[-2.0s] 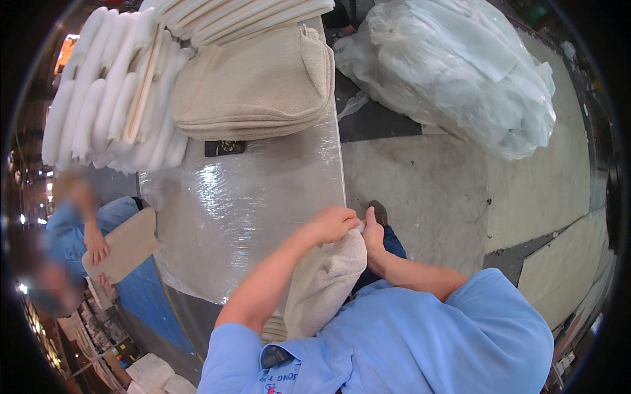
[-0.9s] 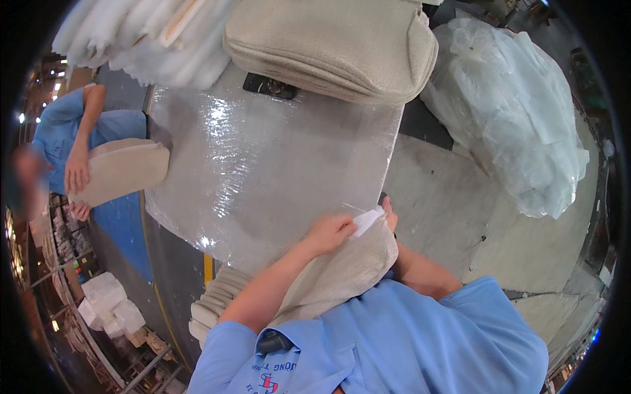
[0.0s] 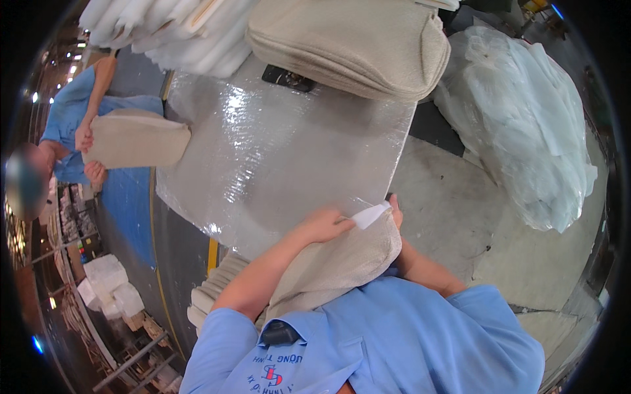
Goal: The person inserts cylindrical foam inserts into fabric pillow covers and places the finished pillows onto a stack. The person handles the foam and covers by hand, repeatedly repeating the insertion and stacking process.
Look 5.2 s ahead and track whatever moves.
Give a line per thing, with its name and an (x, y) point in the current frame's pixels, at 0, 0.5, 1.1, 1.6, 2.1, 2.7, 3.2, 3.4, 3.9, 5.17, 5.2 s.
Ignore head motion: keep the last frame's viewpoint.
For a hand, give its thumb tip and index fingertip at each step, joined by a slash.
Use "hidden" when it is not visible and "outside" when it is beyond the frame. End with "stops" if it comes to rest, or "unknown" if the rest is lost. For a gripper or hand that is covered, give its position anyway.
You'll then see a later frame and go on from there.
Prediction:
beige fabric pillow cover with foam insert: (335, 264) (345, 258) (334, 265) (308, 185) (351, 200) (342, 237) (344, 245) (347, 248) (354, 265) (360, 276) (363, 276)
left hand: (353, 219)/(344, 222) (337, 217)/(334, 215) (322, 296)/(324, 291) (289, 210)/(281, 196) (342, 197)/(341, 186) (344, 223)/(340, 221) (371, 215)/(372, 221) (377, 213)/(377, 220) (386, 212)/(377, 218) (396, 223)/(389, 225) (396, 224)/(390, 226)
right hand: (391, 193)/(374, 200) (395, 190)/(380, 199) (314, 244)/(322, 229) (316, 179)/(311, 183) (359, 201)/(349, 191) (362, 238)/(359, 226) (388, 229)/(382, 217) (392, 225)/(386, 215) (374, 246)/(369, 240) (399, 231)/(407, 233) (399, 232)/(407, 233)

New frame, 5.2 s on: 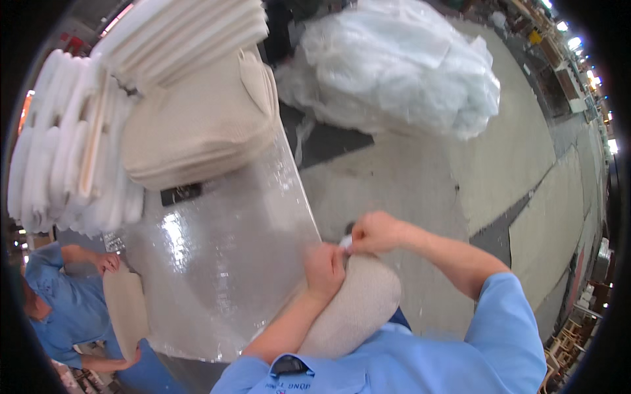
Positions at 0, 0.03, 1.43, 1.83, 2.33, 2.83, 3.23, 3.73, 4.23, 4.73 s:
beige fabric pillow cover with foam insert: (350, 307) (352, 305) (352, 302) (354, 295) (359, 295) (351, 290) (334, 294) (348, 297) (348, 294) (356, 307)
left hand: (341, 242)/(339, 248) (342, 243)/(339, 249) (356, 255)/(357, 257) (358, 248)/(353, 250) (359, 250)/(349, 256) (357, 245)/(350, 249) (332, 239)/(323, 242) (342, 233)/(333, 243) (349, 228)/(340, 237) (362, 248)/(354, 252)
right hand: (351, 246)/(361, 240) (350, 247)/(361, 241) (362, 260)/(366, 254) (362, 246)/(364, 243) (355, 249)/(358, 251) (354, 239)/(355, 244) (363, 237)/(340, 236) (364, 244)/(343, 245) (357, 247)/(347, 248) (368, 246)/(369, 246)

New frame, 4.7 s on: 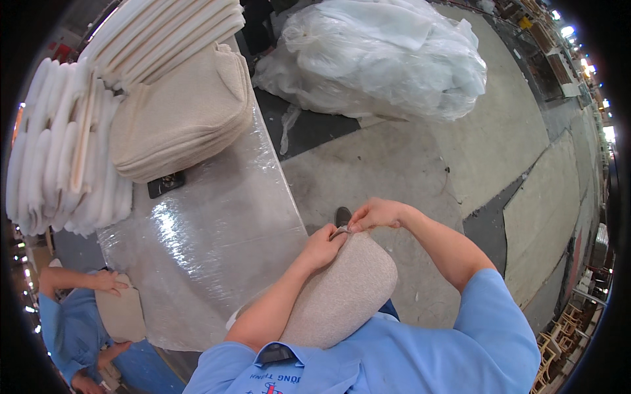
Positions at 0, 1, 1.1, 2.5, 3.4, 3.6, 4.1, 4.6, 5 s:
beige fabric pillow cover with foam insert: (340, 294) (349, 293) (347, 292) (315, 302) (247, 270) (259, 241) (269, 288) (304, 283) (297, 287)
left hand: (344, 233)/(337, 237) (340, 230)/(335, 235) (339, 231)/(334, 236) (257, 289)/(251, 279) (179, 291)/(184, 268) (209, 257)/(218, 242) (265, 276)/(290, 270) (295, 268)/(279, 261) (301, 238)/(295, 243)
right hand: (350, 230)/(352, 230) (341, 236)/(344, 238) (340, 236)/(343, 238) (337, 207)/(338, 206) (333, 272)/(319, 271) (327, 272)/(309, 288) (301, 248)/(292, 235) (326, 267)/(321, 257) (339, 242)/(323, 239)

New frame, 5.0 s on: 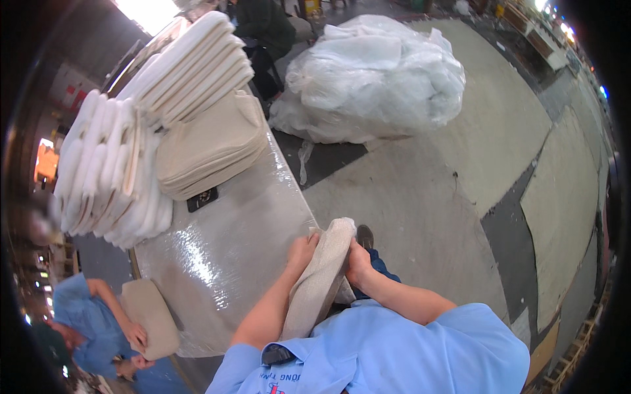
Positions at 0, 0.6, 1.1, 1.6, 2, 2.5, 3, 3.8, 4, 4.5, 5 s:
beige fabric pillow cover with foam insert: (317, 281) (325, 285) (319, 282) (317, 281) (317, 278) (322, 282) (337, 285) (310, 285) (311, 282) (317, 278) (324, 279)
left hand: (316, 234)/(314, 243) (310, 242)/(305, 250) (305, 243)/(300, 254) (303, 245)/(299, 253) (301, 244)/(299, 253) (307, 244)/(303, 253) (327, 241)/(319, 238) (349, 237)/(338, 232) (349, 238)/(342, 238) (357, 244)/(345, 237) (362, 237)/(349, 236)
right hand: (351, 237)/(338, 238) (351, 245)/(347, 246) (352, 236)/(351, 234) (351, 235)/(349, 238) (350, 238)/(348, 237) (359, 234)/(353, 236) (363, 238)/(346, 240) (350, 236)/(335, 235) (352, 236)/(338, 236) (358, 233)/(339, 233) (363, 232)/(344, 236)

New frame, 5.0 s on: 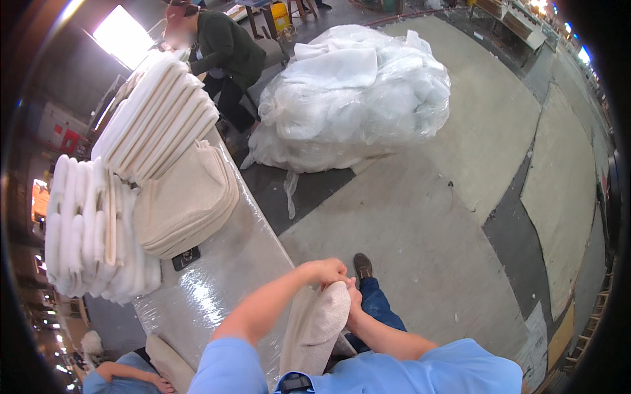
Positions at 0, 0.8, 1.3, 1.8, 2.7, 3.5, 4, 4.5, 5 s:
beige fabric pillow cover with foam insert: (317, 330) (339, 327) (351, 333) (357, 338) (314, 334) (335, 332) (365, 330) (363, 324) (368, 327)
left hand: (352, 284)/(339, 284) (355, 276)/(346, 281) (360, 276)/(352, 282) (357, 276)/(353, 285) (358, 277)/(340, 287) (359, 281)/(356, 291) (358, 277)/(358, 283) (362, 270)/(356, 276) (365, 280)/(363, 283)
right hand: (353, 276)/(334, 281) (358, 268)/(336, 276) (365, 274)/(340, 286) (373, 281)/(351, 292) (359, 275)/(333, 278) (363, 276)/(343, 286) (368, 273)/(350, 283) (356, 256)/(340, 268) (370, 269)/(354, 280)

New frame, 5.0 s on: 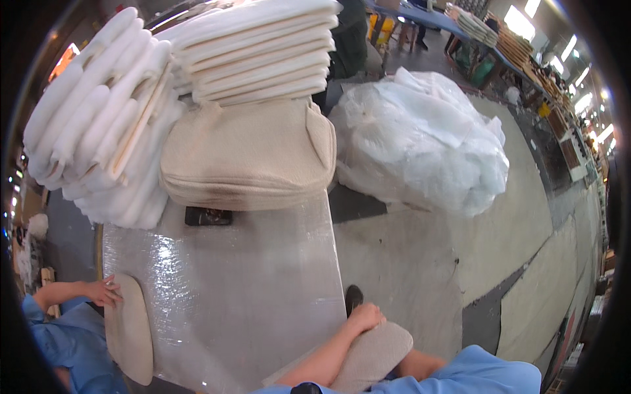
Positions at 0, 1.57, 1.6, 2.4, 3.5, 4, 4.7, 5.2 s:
beige fabric pillow cover with foam insert: (367, 360) (328, 372) (328, 371) (331, 363) (333, 355) (328, 357) (327, 371) (320, 379)
left hand: (384, 317)/(377, 318) (332, 332)/(323, 342) (331, 330)/(322, 340) (340, 322)/(330, 327) (302, 353)/(292, 354) (287, 342)/(285, 347) (278, 376)/(273, 376) outside
right hand: (388, 307)/(368, 312) (352, 320)/(348, 323) (351, 319)/(347, 323) (350, 315)/(351, 318) (321, 342)/(323, 328) (312, 325)/(309, 320) (313, 323)/(302, 321) (315, 318)/(313, 313)

